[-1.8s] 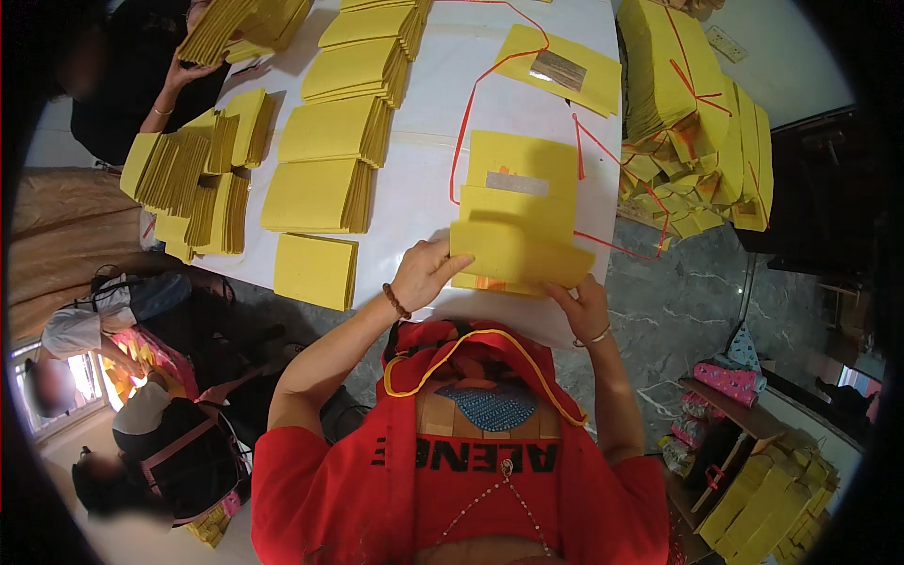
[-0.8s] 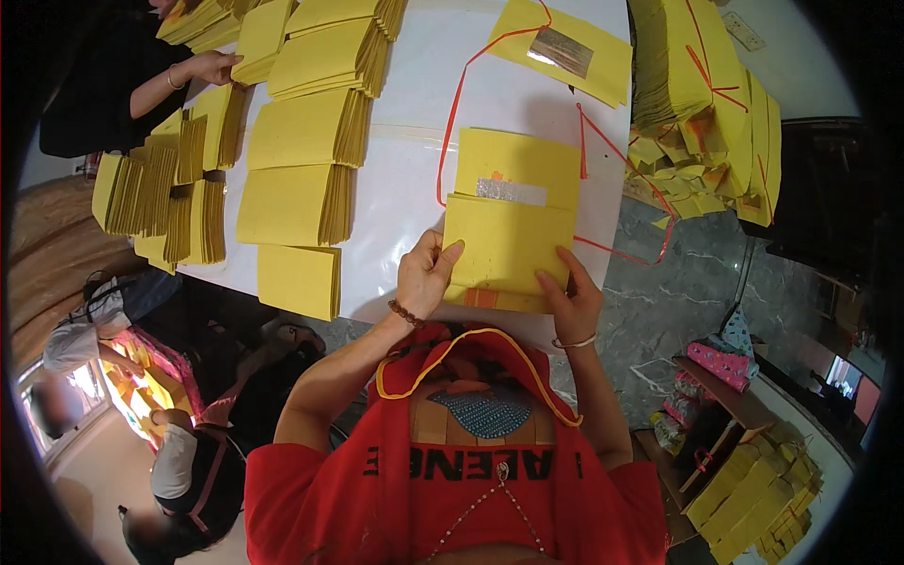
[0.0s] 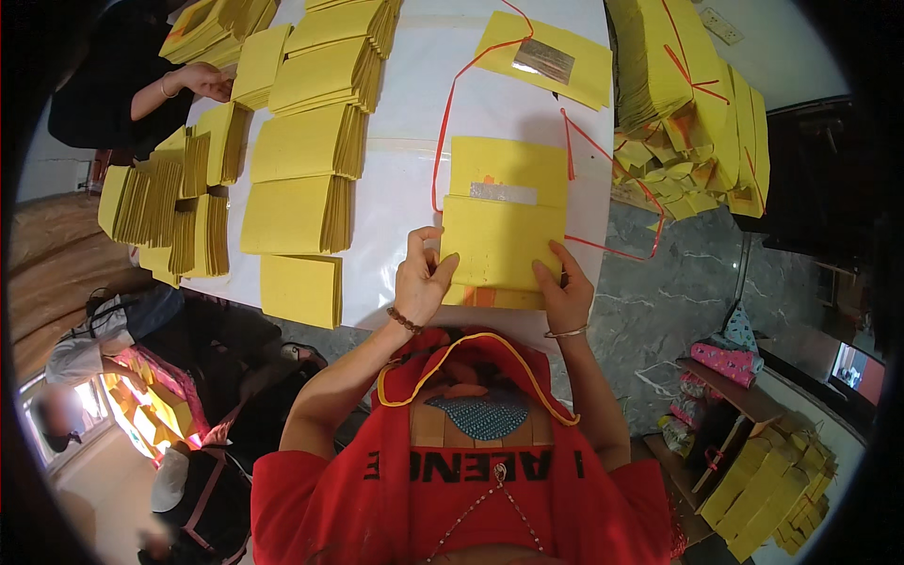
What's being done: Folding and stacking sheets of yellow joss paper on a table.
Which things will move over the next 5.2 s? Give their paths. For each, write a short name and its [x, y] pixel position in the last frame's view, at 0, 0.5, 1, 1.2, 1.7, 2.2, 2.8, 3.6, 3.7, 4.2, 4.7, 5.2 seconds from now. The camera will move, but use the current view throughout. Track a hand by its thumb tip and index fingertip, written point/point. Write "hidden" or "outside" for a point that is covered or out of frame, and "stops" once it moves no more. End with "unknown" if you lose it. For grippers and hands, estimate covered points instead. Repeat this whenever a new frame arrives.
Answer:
bunch of yellow joss paper sheets with silver foil: [501, 244] [504, 243] [503, 243] [502, 243] [504, 244] [504, 239] [496, 229] [505, 227] [504, 225] [502, 229] [504, 234] [327, 310]
left hand: [454, 260]/[440, 234] [455, 258]/[458, 236] [478, 293]/[507, 271] [487, 304]/[499, 273] [474, 270]/[481, 235] [478, 274]/[480, 234] [501, 255]/[490, 209] [521, 260]/[515, 213] [521, 263]/[517, 213] [521, 277]/[527, 241] [522, 260]/[529, 234] [318, 328]/[326, 305]
right hand: [538, 268]/[553, 246] [540, 264]/[553, 242] [539, 262]/[552, 242] [529, 276]/[554, 250] [477, 307]/[495, 267] [501, 269]/[509, 229] [508, 270]/[521, 216] [531, 249]/[543, 210] [532, 246]/[544, 208] [553, 239]/[565, 200] [562, 264]/[589, 229] [582, 260]/[598, 226]

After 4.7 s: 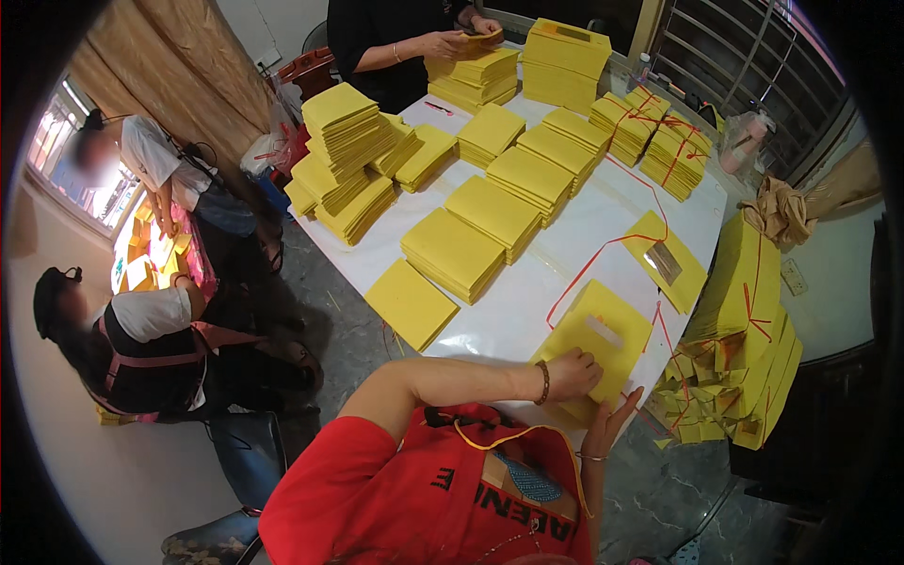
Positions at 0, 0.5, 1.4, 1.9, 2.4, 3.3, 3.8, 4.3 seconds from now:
bunch of yellow joss paper sheets with silver foil: [582, 362] [438, 328] [419, 302] stops
left hand: [582, 387]/[597, 371] [416, 336]/[443, 323] [401, 339]/[424, 308] [432, 348]/[450, 324] [530, 378]/[543, 370] [547, 368]/[541, 364] [548, 364]/[542, 362] [539, 377]/[550, 379]
right hand: [611, 401]/[639, 386] [626, 404]/[646, 386] [608, 397]/[631, 378] [591, 402]/[600, 387] [584, 402]/[587, 394] [577, 411]/[586, 394] stops

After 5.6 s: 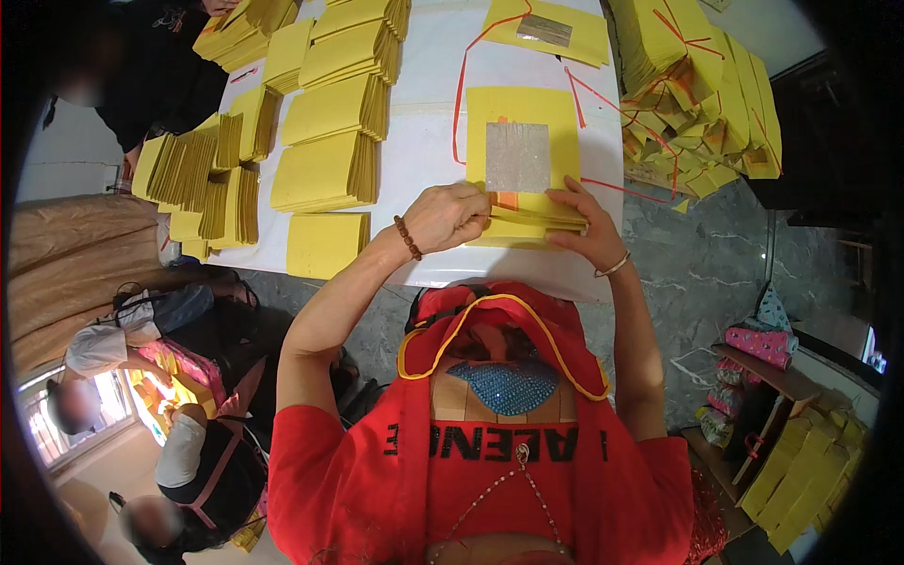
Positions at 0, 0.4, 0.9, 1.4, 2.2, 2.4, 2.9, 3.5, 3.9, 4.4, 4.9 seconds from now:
bunch of yellow joss paper sheets with silver foil: [521, 158] [521, 157] [521, 159] [523, 157] [525, 196] [526, 193] [530, 195] [523, 194] stops
left hand: [479, 221]/[474, 217] [477, 222]/[472, 220] [478, 226]/[475, 221] [486, 223]/[494, 188] [476, 238]/[488, 221] [485, 228]/[487, 216] [480, 201]/[477, 199] [479, 194]/[476, 197] [479, 191]/[469, 197] [481, 187]/[461, 185] [477, 188]/[456, 174]
right hand: [551, 235]/[553, 201] [551, 236]/[554, 197] [549, 236]/[553, 206] [557, 224]/[556, 207] [572, 241]/[560, 224] [570, 235]/[561, 218] [560, 208]/[561, 200] [562, 203]/[570, 181] [562, 201]/[569, 183] [561, 201]/[568, 187] [550, 199]/[567, 184]

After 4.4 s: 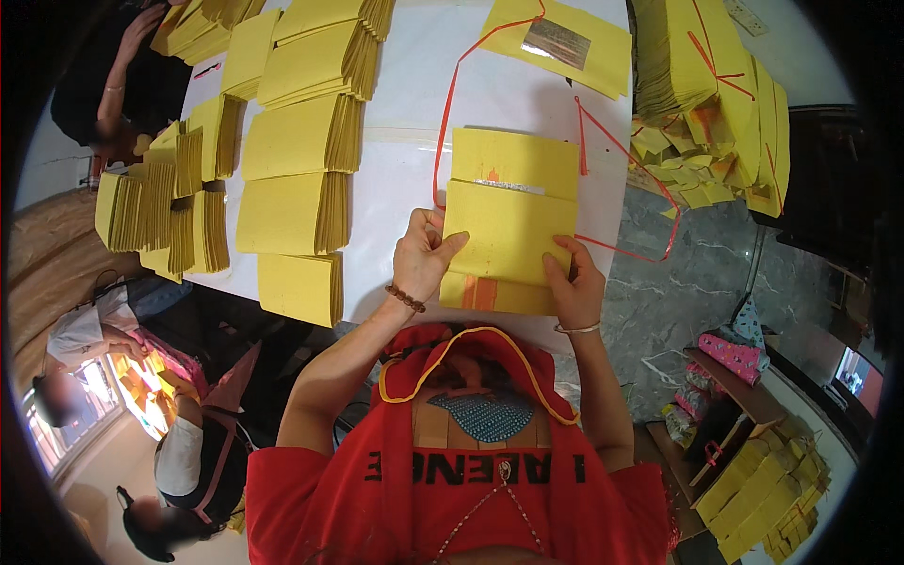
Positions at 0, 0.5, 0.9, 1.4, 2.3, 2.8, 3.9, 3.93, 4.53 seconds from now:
bunch of yellow joss paper sheets with silver foil: [508, 233] [509, 234] [509, 236] [508, 237] [510, 231] [503, 228] [521, 221] [518, 219] [311, 334]
left hand: [462, 237]/[440, 231] [458, 238]/[436, 221] [490, 317]/[510, 269] [485, 305]/[504, 269] [519, 276]/[525, 216] [521, 283]/[526, 220] [549, 247]/[546, 220] [548, 243]/[543, 218] [314, 342]/[315, 322]
right hand: [547, 259]/[556, 242] [536, 256]/[557, 238] [535, 254]/[557, 237] [469, 307]/[492, 255] [523, 258]/[531, 215] [521, 254]/[537, 211] [574, 247]/[620, 211] [577, 245]/[625, 210] [559, 245]/[585, 205]

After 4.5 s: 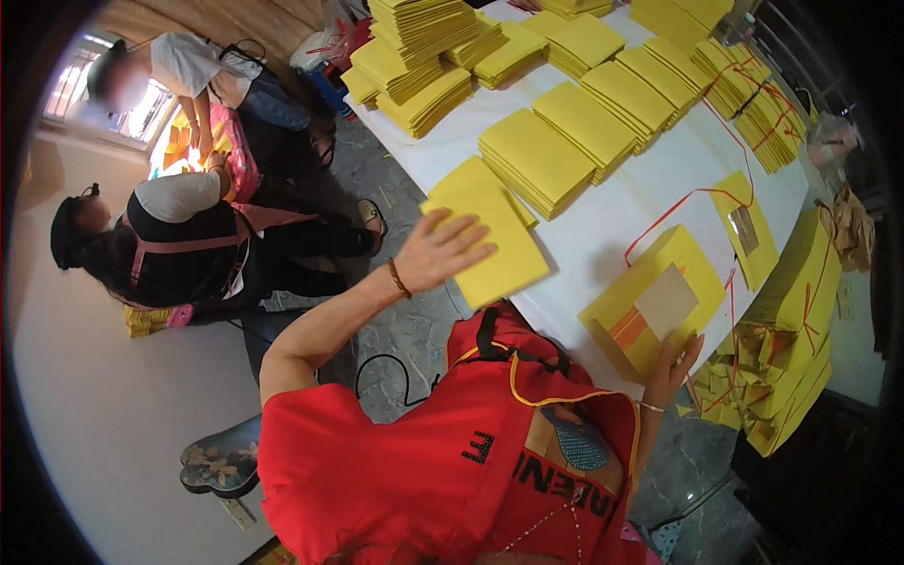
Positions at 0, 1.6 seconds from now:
bunch of yellow joss paper sheets with silver foil: [493, 249] [503, 215]
left hand: [465, 257]/[495, 245] [569, 307]/[596, 292]
right hand: [672, 345]/[698, 334] [646, 354]/[656, 342]

